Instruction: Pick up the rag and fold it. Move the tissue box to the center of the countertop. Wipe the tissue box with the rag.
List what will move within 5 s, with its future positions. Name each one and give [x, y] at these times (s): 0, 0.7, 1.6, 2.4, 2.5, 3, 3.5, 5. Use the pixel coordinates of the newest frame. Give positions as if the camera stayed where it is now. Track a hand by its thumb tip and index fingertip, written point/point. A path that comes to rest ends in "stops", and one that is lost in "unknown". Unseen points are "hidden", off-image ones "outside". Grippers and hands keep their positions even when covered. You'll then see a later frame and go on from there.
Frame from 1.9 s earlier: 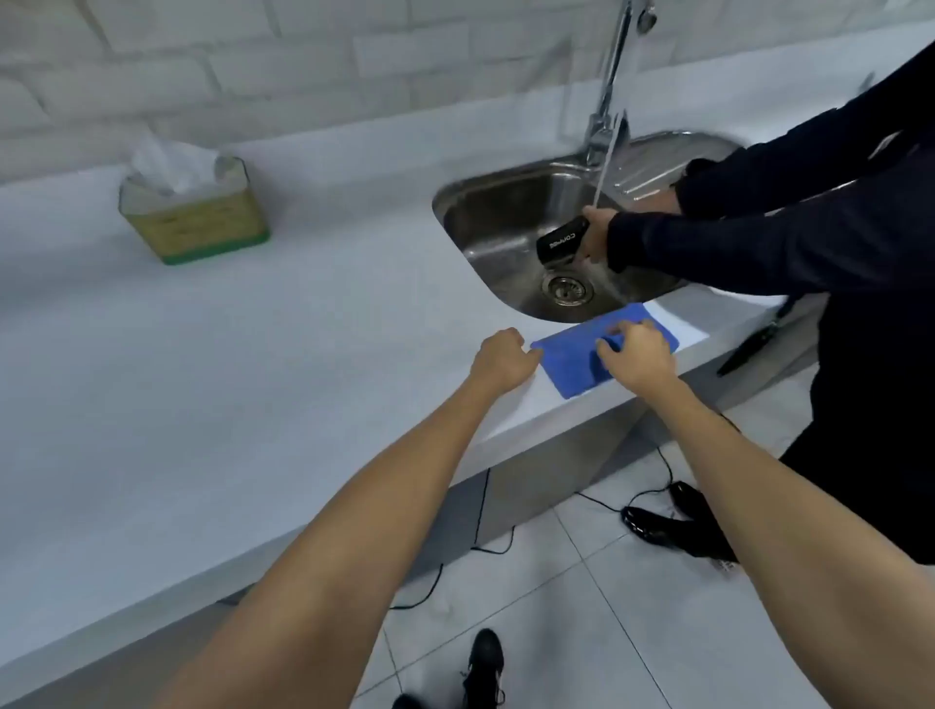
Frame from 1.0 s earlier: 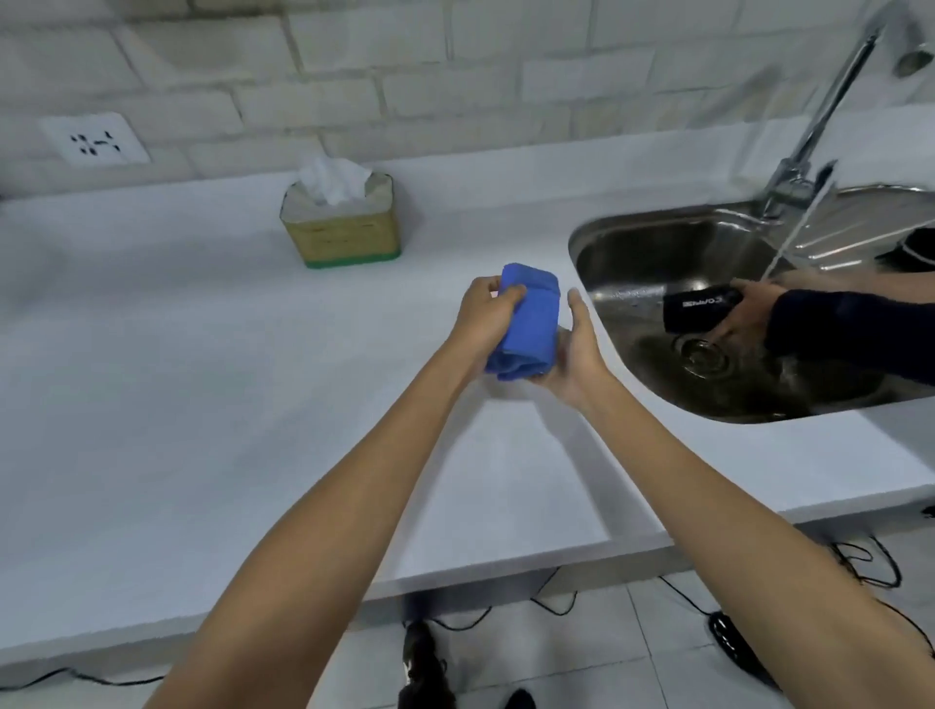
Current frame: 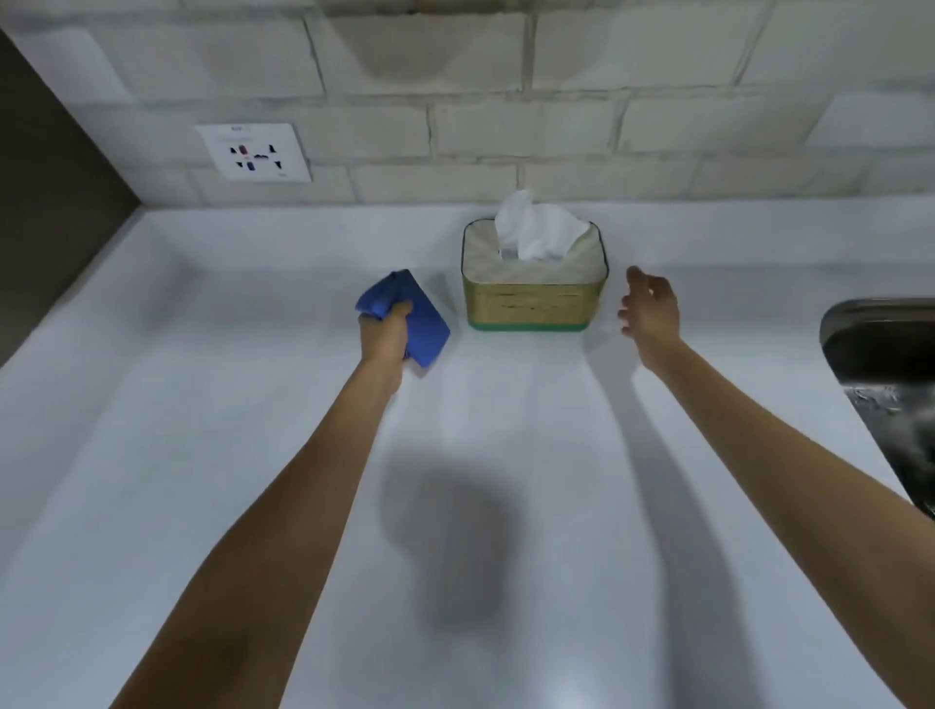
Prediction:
blue rag: [409, 314] [440, 311] [420, 513] [435, 502] [437, 495] [476, 449] [473, 440] [476, 478]
yellow and green tissue box: [533, 276] [532, 309] [567, 529] [564, 496] [562, 492] [568, 489] [565, 482] [556, 475]
left hand: [406, 310]/[397, 307] [451, 299]/[447, 291] [442, 463]/[444, 479] [391, 449]/[467, 470] [419, 455]/[437, 465] [490, 440]/[459, 384] [487, 438]/[453, 378] [501, 509]/[496, 448]
right hand: [628, 267]/[625, 281] [609, 298]/[599, 308] [676, 471]/[678, 466] [624, 567]/[642, 423] [624, 567]/[636, 436] [614, 554]/[628, 428] [614, 547]/[628, 423] [613, 545]/[623, 415]

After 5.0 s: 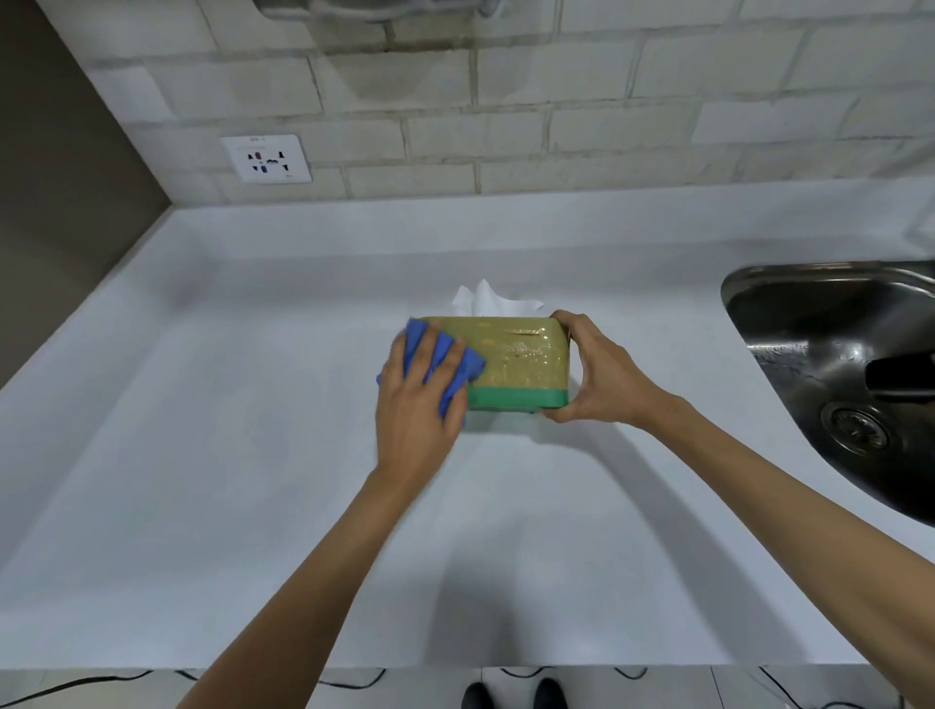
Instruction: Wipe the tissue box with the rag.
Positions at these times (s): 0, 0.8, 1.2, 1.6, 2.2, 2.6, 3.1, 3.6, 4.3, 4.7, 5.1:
blue rag: [435, 364] [453, 365] [453, 358] [465, 354] [518, 351] [526, 345] [514, 359] [458, 401] [417, 405] [413, 389] [412, 362]
yellow and green tissue box: [494, 363] [493, 361] [492, 358] [492, 356] [492, 356] [488, 356] [482, 348] [495, 346] [481, 363] [482, 362] [489, 352]
left hand: [453, 382]/[450, 346] [479, 386]/[479, 349] [478, 377]/[474, 346] [496, 370]/[489, 335] [552, 377]/[549, 341] [563, 366]/[557, 328] [548, 372]/[537, 328] [470, 337]/[485, 349] [431, 360]/[444, 364] [426, 363]/[429, 367] [426, 342]/[419, 342]
right hand: [539, 415]/[544, 323] [543, 413]/[546, 324] [540, 411]/[548, 321] [539, 409]/[549, 322] [544, 409]/[549, 322] [537, 406]/[549, 317] [529, 381]/[550, 301] [485, 399]/[460, 346] [554, 282]/[559, 280] [535, 273]/[531, 285] [546, 274]/[531, 293]

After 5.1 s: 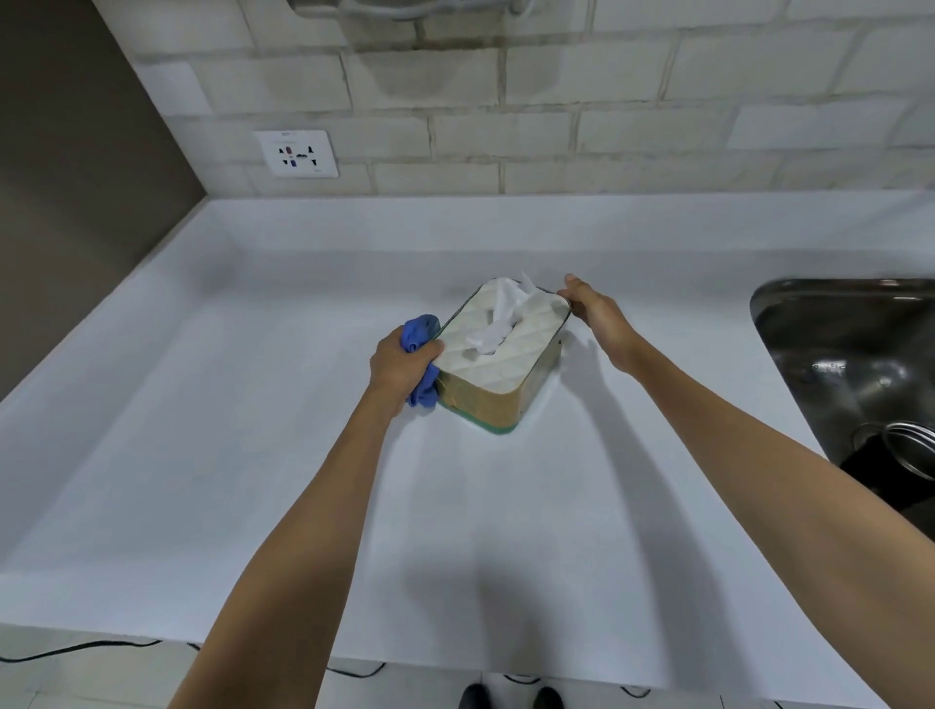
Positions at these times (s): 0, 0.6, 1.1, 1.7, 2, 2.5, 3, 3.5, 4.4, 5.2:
blue rag: [422, 360] [417, 380] [428, 382] [407, 364] [406, 360] [419, 331] [437, 370] [440, 368] [448, 347] [468, 356]
left hand: [437, 341]/[430, 340] [414, 344]/[412, 351] [439, 345]/[439, 359] [430, 329]/[420, 343] [424, 327]/[415, 343] [419, 300]/[436, 314] [456, 378]/[448, 342] [466, 380]/[461, 346] [474, 358]/[473, 335] [491, 365]/[490, 335]
right hand: [563, 278]/[547, 297] [597, 323]/[574, 336] [585, 357]/[578, 349] [573, 330]/[578, 344] [577, 390]/[571, 334] [545, 418]/[558, 317] [547, 410]/[556, 322] stops

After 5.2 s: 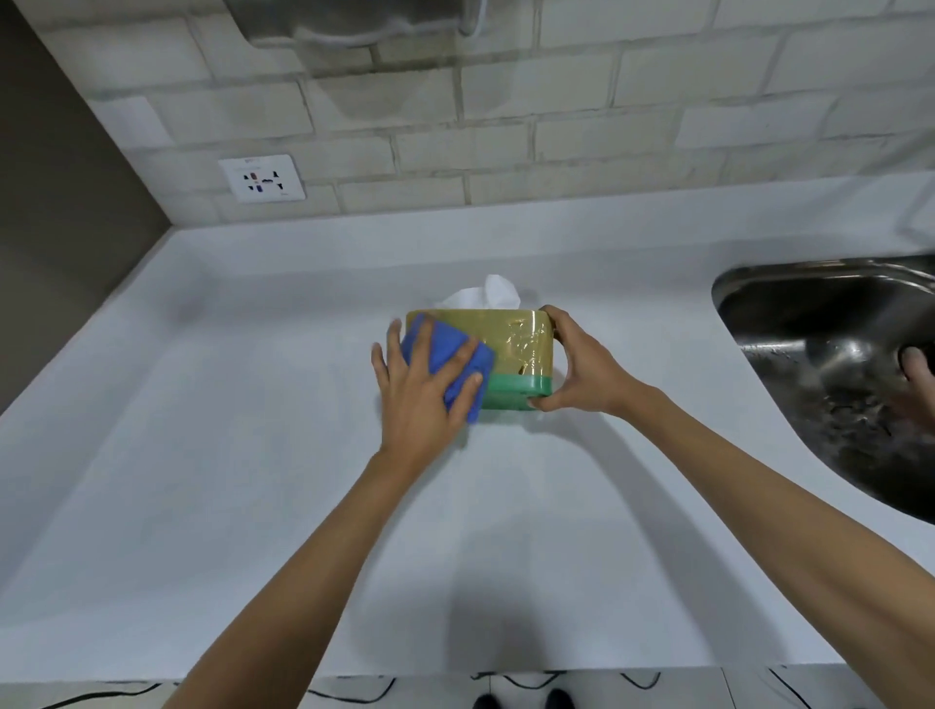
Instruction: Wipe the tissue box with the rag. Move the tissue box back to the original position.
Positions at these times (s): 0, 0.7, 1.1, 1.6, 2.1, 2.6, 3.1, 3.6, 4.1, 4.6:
blue rag: [447, 364] [478, 338] [459, 341] [477, 340] [510, 360] [432, 351] [425, 401] [421, 362] [448, 414] [492, 411]
yellow and green tissue box: [479, 358] [477, 355] [475, 354] [475, 356] [475, 356] [465, 348] [471, 360] [480, 342] [482, 335] [482, 335]
left hand: [471, 370]/[467, 341] [515, 335]/[503, 309] [496, 329]/[479, 306] [514, 328]/[494, 298] [541, 379]/[537, 343] [445, 324]/[410, 329] [442, 358]/[445, 362] [423, 352]/[421, 353] [427, 369]/[468, 376] [475, 374]/[506, 384]
right hand: [529, 407]/[531, 322] [521, 400]/[528, 320] [517, 403]/[528, 318] [517, 404]/[534, 327] [523, 394]/[535, 322] [492, 406]/[505, 316] [485, 406]/[528, 320] [485, 401]/[512, 346] [456, 408]/[463, 393] [502, 368]/[497, 381]

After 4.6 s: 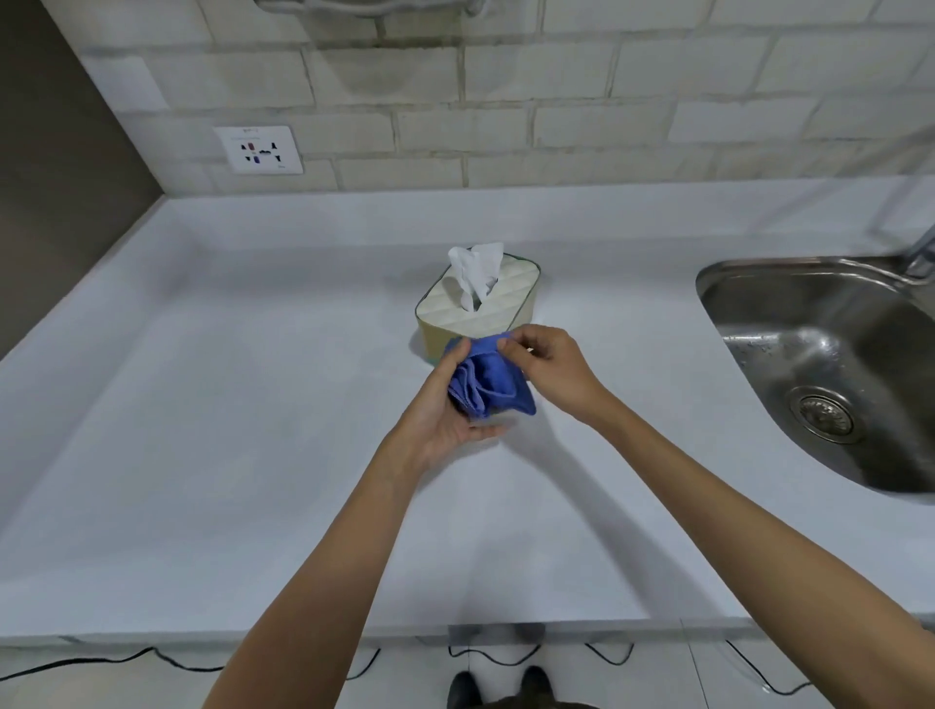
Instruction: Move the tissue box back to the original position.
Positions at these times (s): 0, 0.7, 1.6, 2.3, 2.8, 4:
blue rag: [489, 379] [778, 454] outside [881, 562] hidden hidden
yellow and green tissue box: [476, 310] [476, 310] [476, 310] [479, 312] [475, 316] [476, 247]
left hand: [473, 345]/[501, 357] [690, 439]/[690, 427] [855, 509]/[809, 455] [536, 319]/[510, 316] [447, 324]/[426, 328] [427, 192]/[415, 208]
right hand: [499, 340]/[494, 352] [836, 386]/[828, 394] outside [619, 289]/[615, 285] [521, 261]/[535, 254] [513, 214]/[527, 222]

